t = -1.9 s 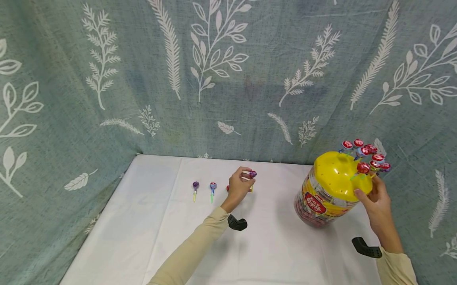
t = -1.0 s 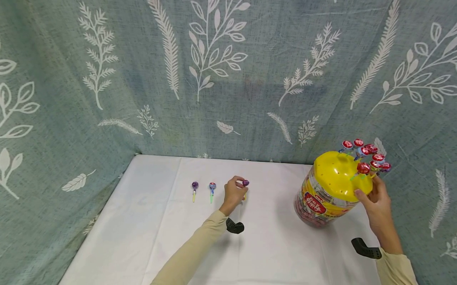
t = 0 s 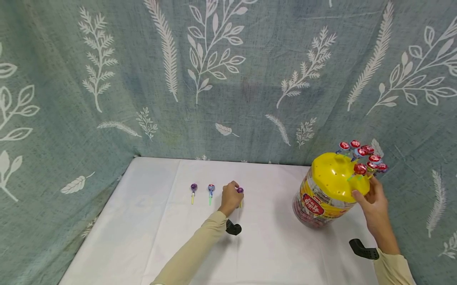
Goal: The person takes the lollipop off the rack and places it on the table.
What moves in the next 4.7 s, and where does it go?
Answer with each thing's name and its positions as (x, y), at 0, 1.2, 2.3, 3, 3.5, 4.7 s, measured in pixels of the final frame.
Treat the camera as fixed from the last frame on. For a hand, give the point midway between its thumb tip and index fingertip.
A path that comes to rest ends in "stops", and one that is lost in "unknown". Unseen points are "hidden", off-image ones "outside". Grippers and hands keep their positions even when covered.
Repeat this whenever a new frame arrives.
red lollipop: (359, 170) (359, 170) (359, 170) (359, 170) (359, 170) (330, 158)
left hand: (232, 190) (249, 171) (287, 164) (329, 166) (348, 169) (322, 157)

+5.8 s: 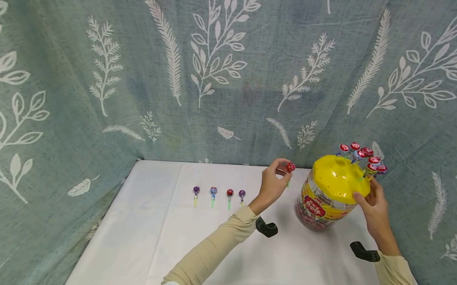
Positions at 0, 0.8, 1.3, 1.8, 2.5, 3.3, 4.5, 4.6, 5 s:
red lollipop: (290, 169) (271, 180) (264, 186) (258, 189) (255, 193) (254, 194) hidden hidden (255, 195)
left hand: (283, 168) (263, 178) (257, 183) (250, 187) (247, 191) (245, 193) (272, 182) (275, 181) (291, 178)

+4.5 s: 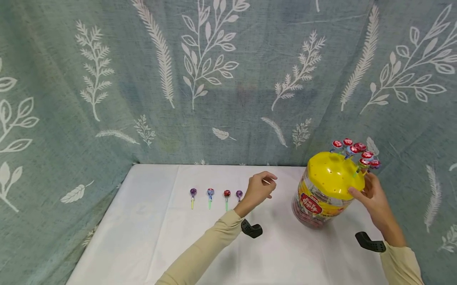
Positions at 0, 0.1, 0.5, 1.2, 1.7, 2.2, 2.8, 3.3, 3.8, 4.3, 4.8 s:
blue lollipop with red top: (336, 146) (336, 146) (336, 146) (336, 146) (336, 146) (338, 146) (340, 137) (328, 144) (312, 155) (302, 160) (290, 165)
left hand: (267, 181) (271, 181) (286, 177) (309, 162) (317, 150) (327, 145) (332, 137) (320, 145) (304, 156) (295, 161) (282, 165)

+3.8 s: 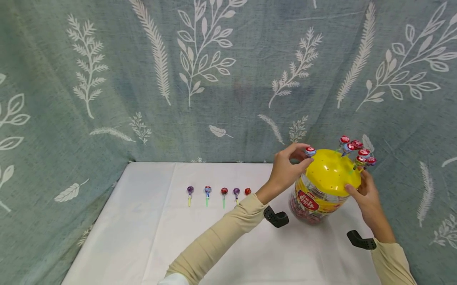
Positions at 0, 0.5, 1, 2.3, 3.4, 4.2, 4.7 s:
blue lollipop with red top: (310, 152) (300, 157) (287, 162) (265, 181) (260, 193) hidden hidden
left hand: (302, 153) (292, 159) (280, 162) (259, 179) (252, 192) (255, 185) (269, 171)

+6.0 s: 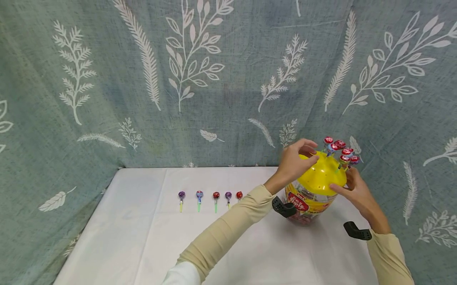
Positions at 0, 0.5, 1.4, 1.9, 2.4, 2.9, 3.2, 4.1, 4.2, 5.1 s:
blue lollipop with red top: (333, 149) (334, 149) (321, 142) (305, 151) (286, 160) (278, 166) (272, 176) (239, 193) (235, 194) (199, 207)
left hand: (308, 152) (323, 149) (312, 143) (295, 152) (277, 161) (269, 167) (264, 176) (233, 192) (229, 194) (192, 207)

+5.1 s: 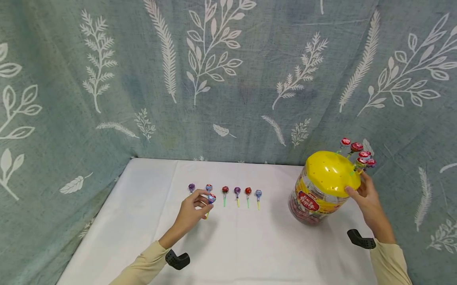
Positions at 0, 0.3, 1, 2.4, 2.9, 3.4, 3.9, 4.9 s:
blue lollipop with red top: (211, 199) (202, 200) (191, 206) hidden hidden (190, 212) stops
left hand: (204, 200) (196, 200) (184, 206) (190, 198) (208, 188) (237, 177) (271, 167) (330, 160)

